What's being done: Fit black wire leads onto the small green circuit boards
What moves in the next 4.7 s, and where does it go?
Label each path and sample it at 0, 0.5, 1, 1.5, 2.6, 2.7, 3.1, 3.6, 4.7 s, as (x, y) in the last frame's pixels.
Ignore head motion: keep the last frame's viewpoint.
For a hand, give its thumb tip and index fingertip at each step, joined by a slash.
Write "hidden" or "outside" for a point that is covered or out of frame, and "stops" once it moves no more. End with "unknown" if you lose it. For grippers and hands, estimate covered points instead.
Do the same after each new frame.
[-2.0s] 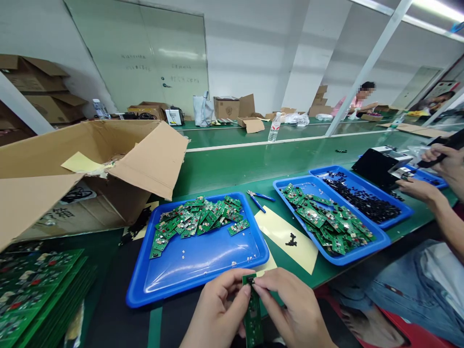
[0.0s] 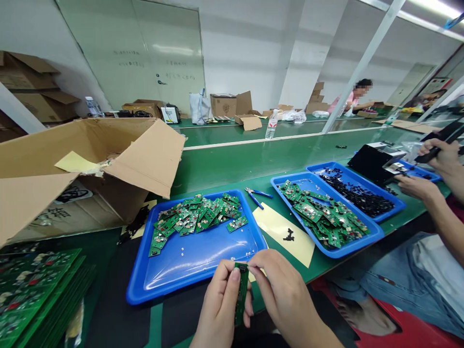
small green circuit board: (241, 293) (223, 285) (203, 251) (201, 237) (187, 232) (184, 232) (188, 235) (194, 231) (187, 207)
thin black lead strip: (252, 267) (249, 272) (223, 230) (227, 218) (208, 199) (207, 200) (231, 202) (202, 205) (222, 227)
left hand: (241, 266)/(246, 284) (238, 255)/(233, 273) (217, 227)/(210, 244) (199, 229)/(191, 244) (191, 208)/(191, 226) (190, 205)/(191, 224) (199, 210)/(201, 228) (212, 214)/(213, 233) (190, 210)/(194, 191)
right hand: (257, 266)/(247, 275) (248, 252)/(238, 263) (231, 226)/(215, 229) (211, 223)/(203, 223) (221, 221)/(199, 222) (223, 219)/(199, 219) (215, 206)/(198, 197) (208, 207)/(186, 197) (276, 181)/(270, 169)

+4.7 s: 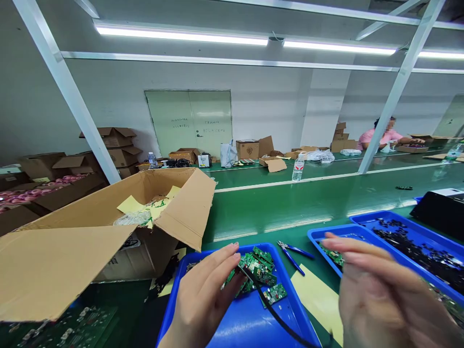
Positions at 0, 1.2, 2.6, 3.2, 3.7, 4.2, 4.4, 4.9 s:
small green circuit board: (233, 276) (236, 274) (242, 282) (234, 270) (240, 268) (227, 264) (223, 269) (225, 276)
thin black lead strip: (274, 312) (298, 334) (257, 297) (250, 254) (256, 283) (265, 323) (265, 300) (260, 278)
left hand: (235, 277)/(242, 258) (243, 284)/(247, 257) (245, 270)/(245, 302) (241, 271)/(249, 253) (233, 272)/(240, 259) (228, 269)/(231, 256) (230, 271)/(229, 259) (240, 282)/(240, 261)
right hand: (344, 268)/(341, 262) (246, 277)/(248, 283) (256, 262)/(246, 274) (270, 289)/(254, 277) (254, 278)/(239, 265) (245, 282)/(235, 264) (247, 273)/(240, 268) (246, 274)/(241, 277)

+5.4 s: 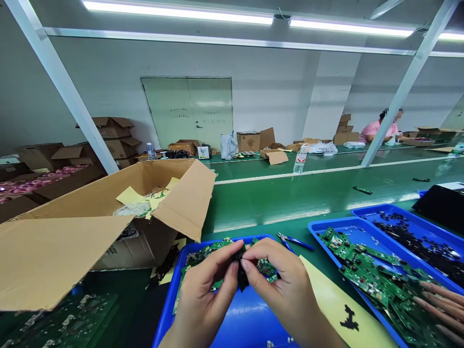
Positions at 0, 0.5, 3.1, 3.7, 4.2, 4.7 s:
thin black lead strip: (246, 266) (249, 260) hidden (413, 265) (439, 270) (461, 296)
left hand: (236, 267)/(244, 245) (241, 268)/(250, 253) unknown
right hand: (247, 260)/(242, 270) (252, 255)/(246, 268) (356, 261)/(360, 253) (392, 254)/(393, 247) (423, 259)/(421, 251) (458, 280)/(461, 276)

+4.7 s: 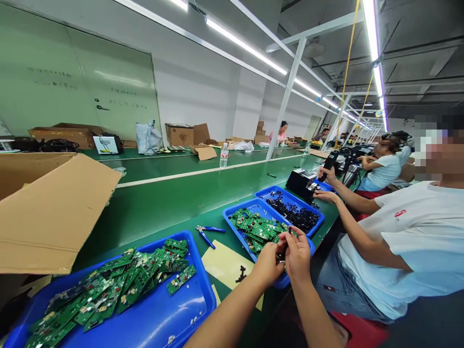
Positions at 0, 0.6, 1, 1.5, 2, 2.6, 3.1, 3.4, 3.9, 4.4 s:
thin black lead strip: (288, 242) (293, 264) (285, 259) (227, 269) (139, 261) (118, 265) (109, 274) (139, 253) (153, 263) (135, 292)
small green circuit board: (181, 279) (181, 279) (181, 279) (172, 284) (85, 285) (42, 300) (43, 307) (78, 303) (72, 310) (73, 314)
left hand: (290, 260)/(287, 251) (290, 268)/(287, 258) (228, 275)/(227, 267) (179, 281)/(176, 291) (102, 287)/(114, 251) (90, 268)/(98, 265) (100, 266)/(92, 285) (109, 266)/(130, 257) (104, 273)/(129, 256) (107, 275)/(131, 252)
right hand: (286, 233)/(289, 230) (297, 251)/(303, 247) (283, 256)/(284, 251) (228, 271)/(224, 258) (137, 269)/(129, 251) (119, 267)/(105, 260) (107, 276)/(109, 256) (137, 252)/(137, 262) (136, 263)/(125, 271) (124, 271)/(108, 286)

